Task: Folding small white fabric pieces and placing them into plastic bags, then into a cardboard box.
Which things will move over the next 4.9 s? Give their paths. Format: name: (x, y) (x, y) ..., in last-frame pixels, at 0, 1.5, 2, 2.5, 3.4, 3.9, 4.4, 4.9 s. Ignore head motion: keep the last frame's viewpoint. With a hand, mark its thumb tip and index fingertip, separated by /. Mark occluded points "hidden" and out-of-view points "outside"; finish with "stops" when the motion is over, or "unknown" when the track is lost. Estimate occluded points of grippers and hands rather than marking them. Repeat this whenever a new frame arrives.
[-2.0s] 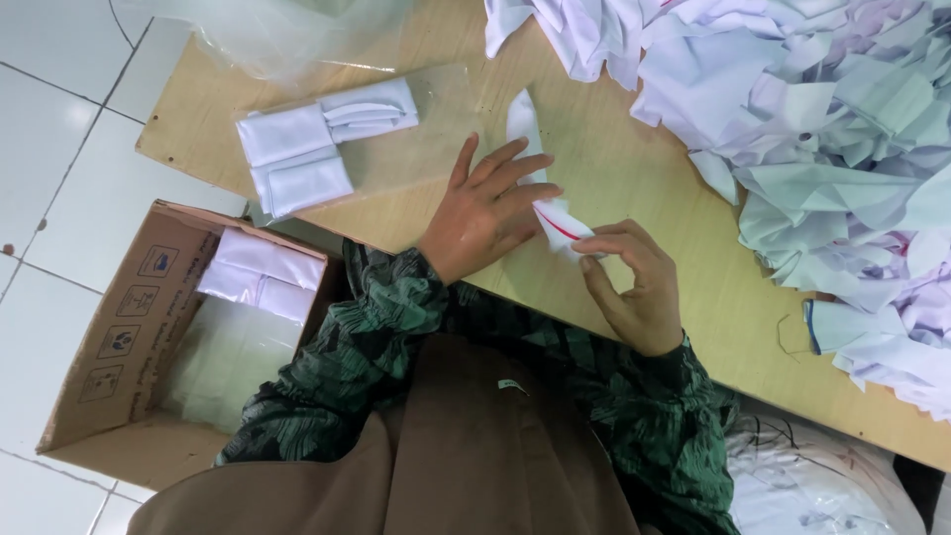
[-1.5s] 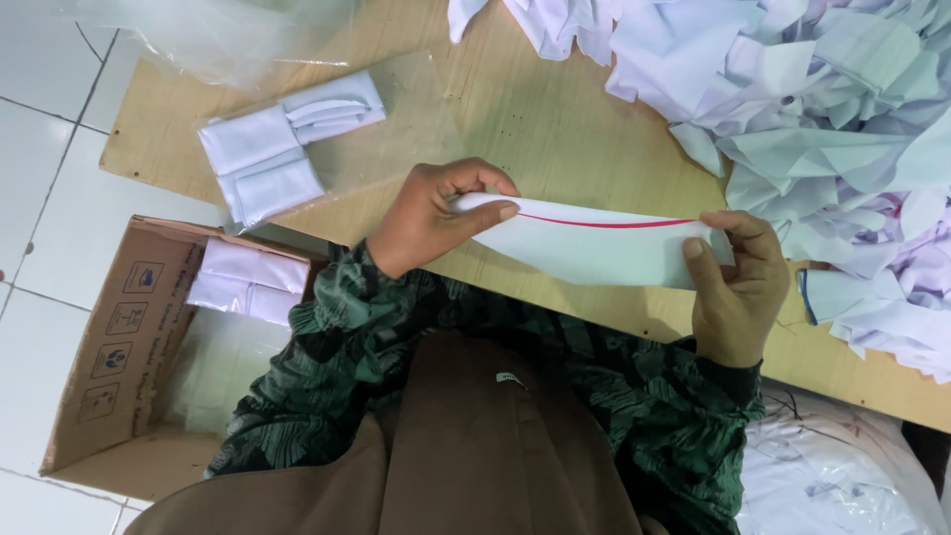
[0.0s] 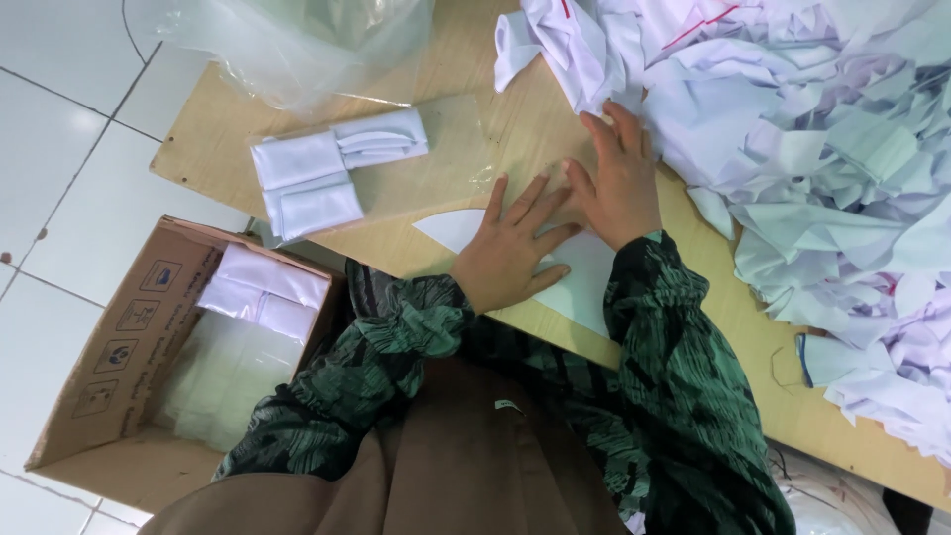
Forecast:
pointed white fabric piece with red trim: (565, 275) (544, 284) (544, 284) (573, 283) (581, 162) stops
long white fabric strip with red trim: (582, 56) (575, 199) (570, 229) (491, 170) (579, 342) (611, 301) (593, 299) (608, 302)
left hand: (568, 269)/(576, 227) (564, 241)/(566, 229) (546, 185)/(568, 169) (442, 192)/(459, 131) (560, 316)/(589, 326) (520, 329)/(545, 305) (510, 233)/(509, 216) (479, 214)/(485, 193)
right hand: (567, 158)/(585, 115) (584, 295)/(571, 291) (603, 290)/(600, 271) (593, 270)/(611, 234) (633, 261)/(552, 205) (708, 290)/(705, 290) (714, 343)/(724, 324) (768, 366)/(774, 370)

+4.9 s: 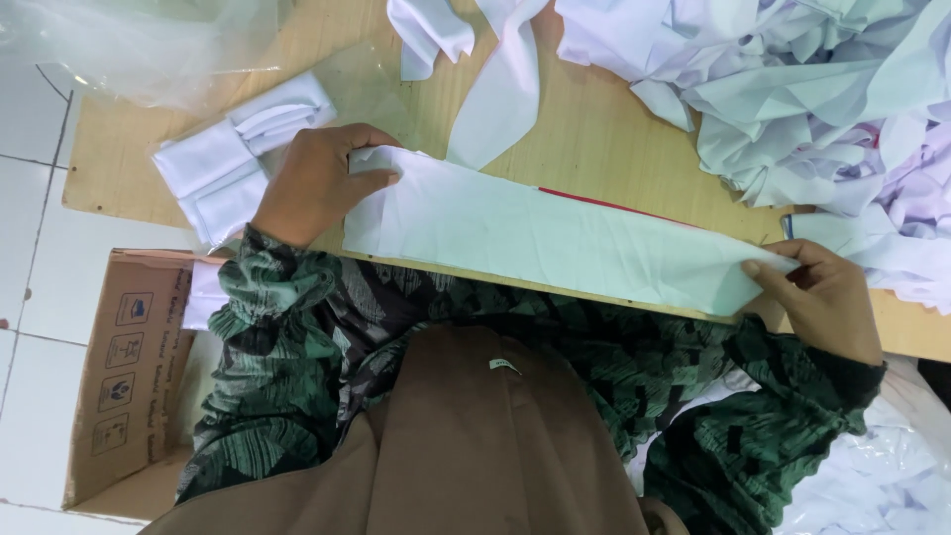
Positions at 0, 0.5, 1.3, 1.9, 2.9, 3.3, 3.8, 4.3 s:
long white fabric strip with red trim: (553, 235) (619, 241) (536, 220) (512, 219) (512, 216) (500, 208) (492, 205) (493, 215)
left hand: (396, 174)/(398, 149) (433, 162)/(443, 125) (481, 208)/(483, 149) (420, 194)/(426, 140) (447, 169)/(415, 166) (466, 200)/(457, 203) (441, 148)/(428, 128) (429, 163)/(441, 159)
right hand: (749, 262)/(758, 265) (845, 252)/(850, 253) (588, 197)/(587, 166) (613, 203)/(626, 177) (598, 199)/(609, 170) (477, 238)/(510, 183) (492, 230)/(482, 220) (544, 223)/(544, 216)

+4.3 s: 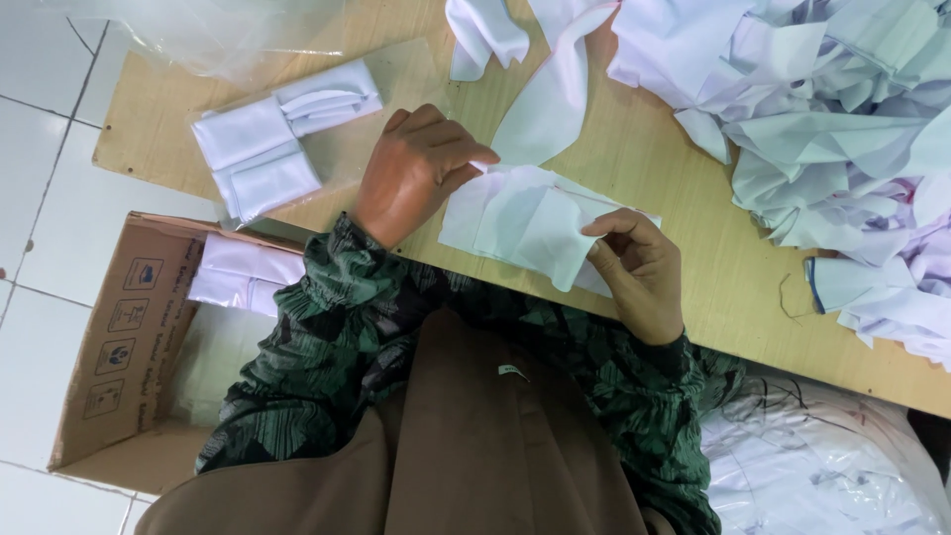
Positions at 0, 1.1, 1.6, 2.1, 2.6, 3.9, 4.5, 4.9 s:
long white fabric strip with red trim: (535, 223) (541, 231) (549, 235) (594, 232) (581, 251) (594, 200) (597, 196) (578, 215)
left hand: (476, 164)/(491, 162) (475, 183)/(473, 157) (483, 178)/(485, 171) (599, 126)/(637, 126) (618, 160)/(647, 152) (576, 199)/(583, 168) (572, 233)/(593, 210) (572, 228)/(548, 207)
right hand: (587, 237)/(586, 231) (518, 219)/(507, 186) (624, 233)/(640, 231) (598, 337)/(629, 287) (572, 336)/(581, 331) (601, 167)/(617, 147) (600, 177)/(611, 170) (594, 211)/(592, 210)

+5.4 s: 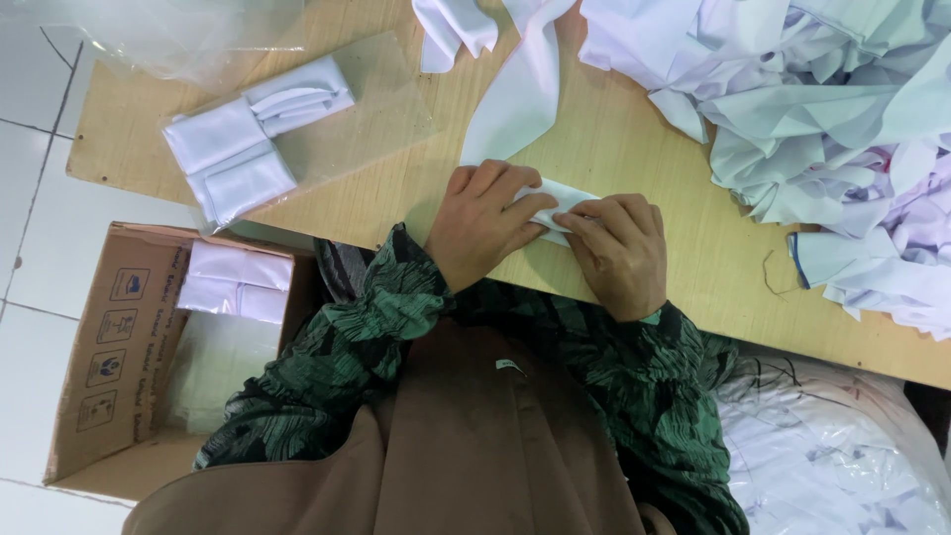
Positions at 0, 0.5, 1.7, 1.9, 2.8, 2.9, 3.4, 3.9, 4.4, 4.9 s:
long white fabric strip with red trim: (562, 208) (561, 212) (563, 214) (541, 202) (439, 144) (450, 145) (549, 202) (568, 233) (551, 250) (514, 247)
clear plastic bag of folded white fabric: (284, 129) (284, 129) (284, 129) (284, 129) (364, 166) (362, 164) (375, 165) (390, 165) (386, 167) (377, 167)
left hand: (554, 219)/(552, 197) (546, 233)/(535, 216) (548, 211)/(544, 193) (514, 194)/(508, 168) (494, 262)/(475, 241) (491, 248)/(477, 234) (493, 232)/(482, 237) (497, 246)/(488, 232) (486, 229)/(484, 229) (492, 239)/(490, 237)
right hand: (564, 224)/(564, 218) (567, 249)/(578, 229) (578, 226)/(586, 211) (569, 218)/(577, 204) (460, 158)/(473, 144) (472, 161)/(487, 147) (562, 223)/(582, 208) (581, 251)/(600, 237) (566, 268)/(580, 252) (514, 253)/(520, 235)

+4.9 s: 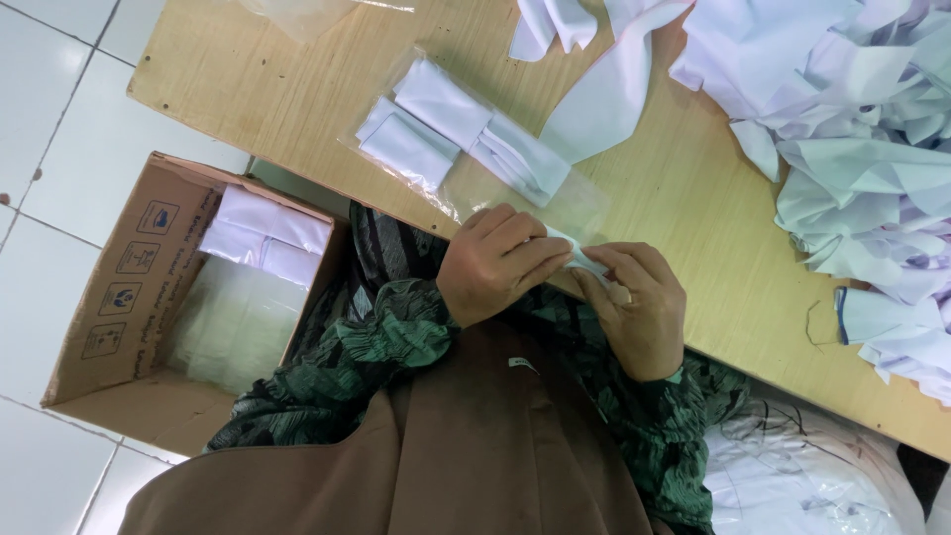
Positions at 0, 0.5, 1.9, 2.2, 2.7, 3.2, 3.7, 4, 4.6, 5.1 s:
long white fabric strip with red trim: (580, 257) (499, 206) (493, 219) (628, 226) (609, 95) (620, 95) (627, 90) (628, 96) (626, 96) (622, 104)
clear plastic bag of folded white fabric: (473, 155) (464, 159) (483, 170) (657, 210) (630, 122) (643, 108) (650, 105) (652, 113) stops
left hand: (569, 247)/(564, 244) (564, 257)/(563, 251) (540, 275)/(559, 243) (608, 155)/(669, 177) outside/(673, 4) (684, 8)/(647, 27) (694, 8)/(677, 16) outside/(666, 43) (689, 28)/(669, 54) (692, 29)/(667, 51)
right hand: (578, 263)/(588, 246) (553, 239)/(547, 227) (643, 235)/(642, 215) (692, 303)/(696, 178) (691, 51)/(683, 46) (689, 53)/(695, 48) (706, 46)/(705, 53) (728, 37)/(719, 57) (724, 45)/(710, 63) (707, 52)/(699, 76)

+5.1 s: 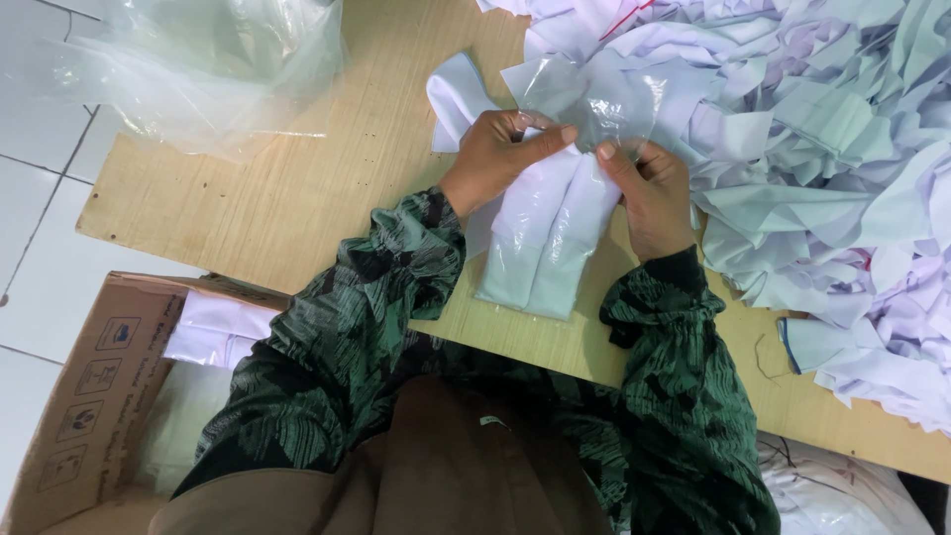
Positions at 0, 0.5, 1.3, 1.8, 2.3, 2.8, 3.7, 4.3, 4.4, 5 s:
long white fabric strip with red trim: (536, 190) (534, 190) (536, 184) (557, 148) (557, 127) (567, 113) (581, 292) (570, 324) stops
clear plastic bag of folded white fabric: (551, 205) (551, 205) (554, 202) (569, 181) (575, 161) (581, 150) (558, 281) (544, 302) (543, 301) (549, 289)
left hand: (578, 127)/(567, 141) (574, 141)/(563, 149) (581, 134)/(568, 149) (583, 194)/(585, 167) (585, 162)/(581, 145) (571, 142)/(569, 145) (525, 282)/(533, 284) (500, 378)/(506, 373) (497, 380)/(503, 376) (510, 344)/(503, 339)
right hand: (600, 141)/(600, 158) (595, 139)/(594, 154) (585, 145)/(583, 149) (614, 133)/(612, 145) (597, 148)/(609, 151) (624, 139)/(616, 146) (574, 314)/(577, 287) (566, 384)/(554, 372) (568, 385)/(554, 376) (580, 347)/(590, 357)

